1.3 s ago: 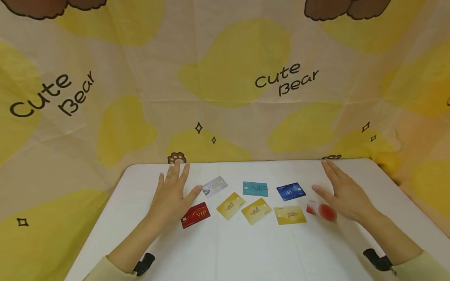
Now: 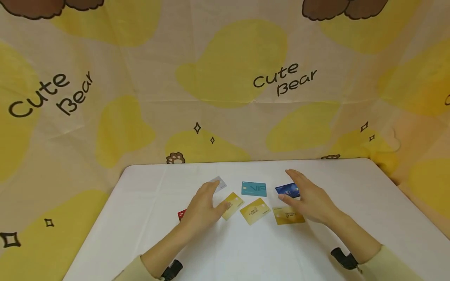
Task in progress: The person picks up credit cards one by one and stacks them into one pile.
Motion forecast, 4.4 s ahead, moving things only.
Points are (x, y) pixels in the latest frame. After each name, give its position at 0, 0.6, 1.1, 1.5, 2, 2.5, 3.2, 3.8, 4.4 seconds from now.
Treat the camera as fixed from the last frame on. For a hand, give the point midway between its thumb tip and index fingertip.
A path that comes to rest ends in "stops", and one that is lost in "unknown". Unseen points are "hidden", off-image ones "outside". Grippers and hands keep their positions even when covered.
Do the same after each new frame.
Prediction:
left hand: (222, 193) (231, 201) (236, 210) (239, 215) (242, 217) (242, 218) (242, 219) (242, 221) (241, 217)
right hand: (281, 184) (268, 191) (262, 199) (259, 202) (257, 207) (258, 208) (258, 208) (258, 208) (259, 204)

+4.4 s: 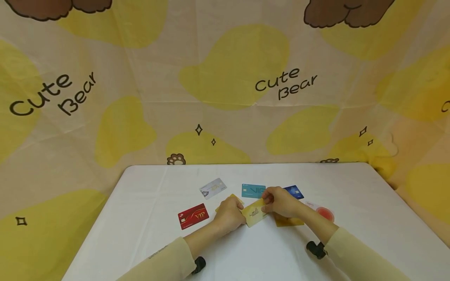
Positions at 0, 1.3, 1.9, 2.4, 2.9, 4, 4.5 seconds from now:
gold card: (255, 212) (252, 230) (253, 244) (253, 247) stops
left hand: (242, 218) (237, 228) (237, 242) (237, 245) stops
right hand: (260, 205) (260, 223) (262, 239) (262, 243) stops

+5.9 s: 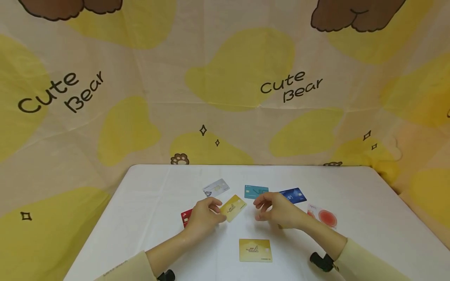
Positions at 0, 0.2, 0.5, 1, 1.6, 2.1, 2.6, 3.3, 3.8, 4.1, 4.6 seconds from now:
gold card: (232, 208) (232, 208) (232, 208) (232, 208) (232, 209) (231, 210) (231, 209) (233, 208) (237, 205) (240, 206) (244, 210)
right hand: (253, 213) (249, 207) (243, 202) (236, 203) (235, 206) (235, 207) (235, 206) (238, 205) (244, 202) (246, 201) (251, 207)

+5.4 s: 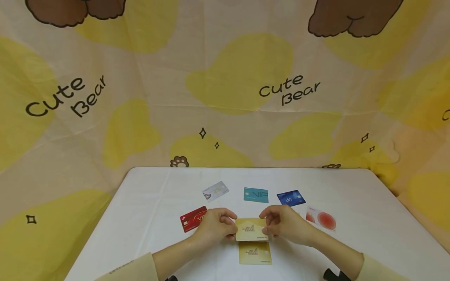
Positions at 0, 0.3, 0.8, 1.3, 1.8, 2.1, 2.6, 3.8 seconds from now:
gold card: (252, 229) (253, 237) (255, 244) (256, 249) (255, 250) stops
left hand: (236, 226) (238, 232) (240, 240) (240, 246) (238, 247) (238, 247) (238, 247) (224, 231)
right hand: (259, 227) (261, 234) (263, 242) (263, 248) (262, 248) (261, 249) (261, 249) (260, 229)

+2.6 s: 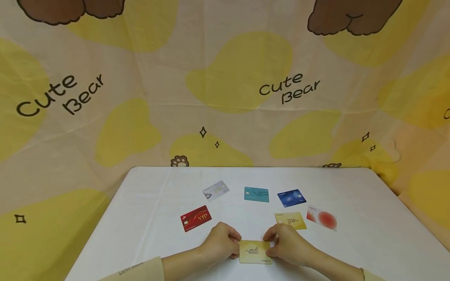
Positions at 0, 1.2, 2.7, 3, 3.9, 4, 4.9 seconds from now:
red VIP card: (196, 219) (196, 219) (196, 219) (196, 219) (201, 209) stops
left hand: (238, 247) (224, 230) (182, 209) (182, 213) (184, 222) (184, 222) (182, 218)
right hand: (262, 249) (260, 229) (213, 206) (205, 207) (203, 213) stops

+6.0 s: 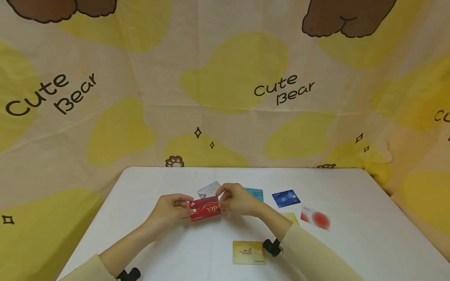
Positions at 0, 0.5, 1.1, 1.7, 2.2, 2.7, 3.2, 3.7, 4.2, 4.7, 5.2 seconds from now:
red VIP card: (205, 208) (218, 206) (232, 210) (240, 220) (246, 230) (250, 245) (250, 250) stops
left hand: (191, 207) (201, 203) (216, 206) (224, 215) (230, 227) (236, 240) (235, 245) (233, 246) stops
right hand: (215, 203) (229, 201) (241, 205) (249, 214) (255, 225) (260, 237) (259, 244) (258, 246) stops

